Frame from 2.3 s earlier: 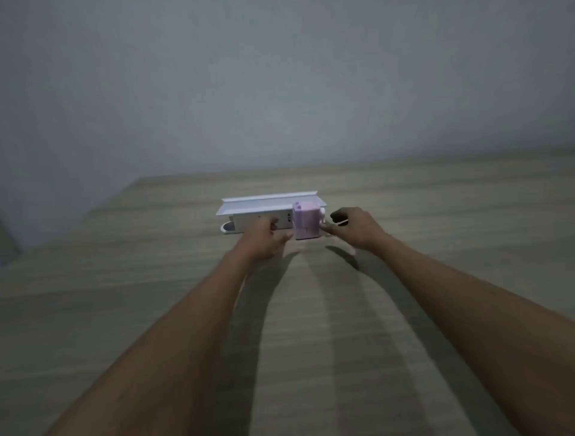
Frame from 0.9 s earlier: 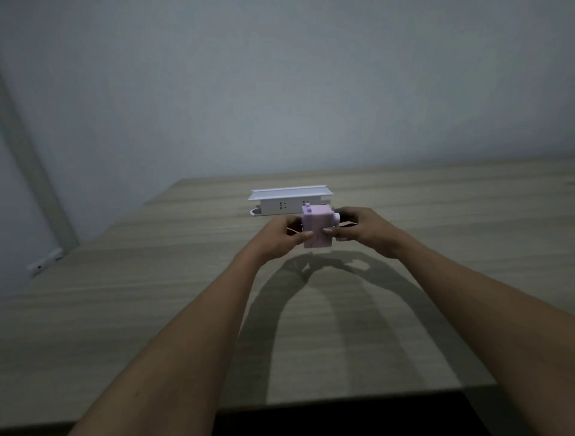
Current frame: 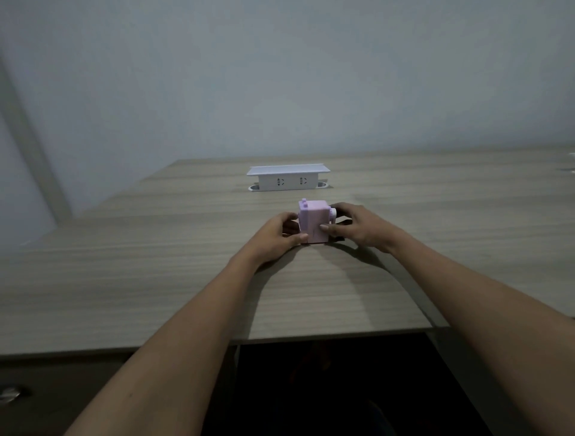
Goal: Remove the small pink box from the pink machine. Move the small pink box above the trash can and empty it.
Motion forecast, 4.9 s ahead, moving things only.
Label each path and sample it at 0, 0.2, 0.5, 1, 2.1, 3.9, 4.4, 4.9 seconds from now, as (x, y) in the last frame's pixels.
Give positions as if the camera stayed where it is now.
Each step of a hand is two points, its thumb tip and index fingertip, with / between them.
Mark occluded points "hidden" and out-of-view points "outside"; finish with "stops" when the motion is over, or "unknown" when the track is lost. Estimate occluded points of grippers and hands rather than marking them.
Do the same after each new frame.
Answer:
small pink box drawer: (308, 236) (307, 235) (292, 231) (262, 213) (477, 192) outside outside outside
left hand: (305, 237)/(300, 219) (303, 238)/(297, 219) (287, 239)/(278, 218) (252, 224)/(242, 204) (462, 203)/(444, 180) outside outside outside
right hand: (321, 228)/(322, 214) (323, 227)/(323, 214) (324, 228)/(324, 216) (327, 223)/(336, 198) (499, 202)/(488, 184) unknown

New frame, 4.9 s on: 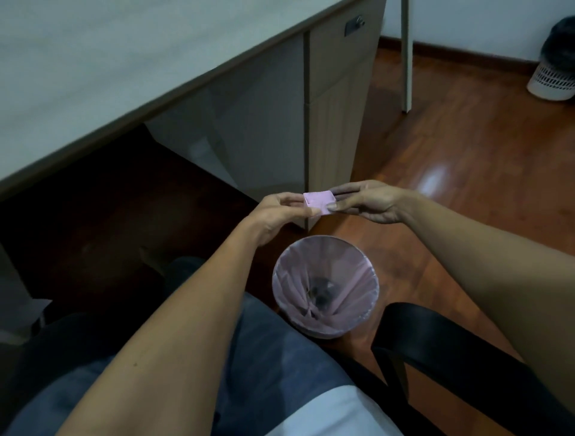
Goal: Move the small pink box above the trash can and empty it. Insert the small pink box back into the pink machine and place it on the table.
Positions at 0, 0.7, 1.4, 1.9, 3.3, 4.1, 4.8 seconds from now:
small pink box drawer: (320, 202) (308, 16) outside outside outside hidden hidden
left hand: (316, 216)/(309, 205) (302, 45)/(291, 19) outside outside outside outside outside
right hand: (336, 215)/(328, 202) (335, 44)/(320, 5) outside outside outside outside outside

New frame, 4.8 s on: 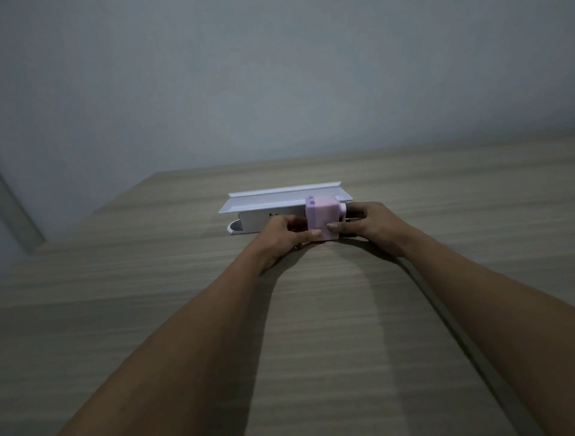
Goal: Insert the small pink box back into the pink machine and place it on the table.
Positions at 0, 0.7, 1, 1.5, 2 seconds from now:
left hand: (317, 236)/(313, 228) (285, 244)/(267, 227) (289, 306)/(253, 259) (305, 365)/(259, 311) (299, 372)/(258, 320)
right hand: (333, 230)/(329, 214) (352, 225)/(368, 231) (357, 299)/(365, 248) (367, 353)/(384, 302) (383, 348)/(393, 305)

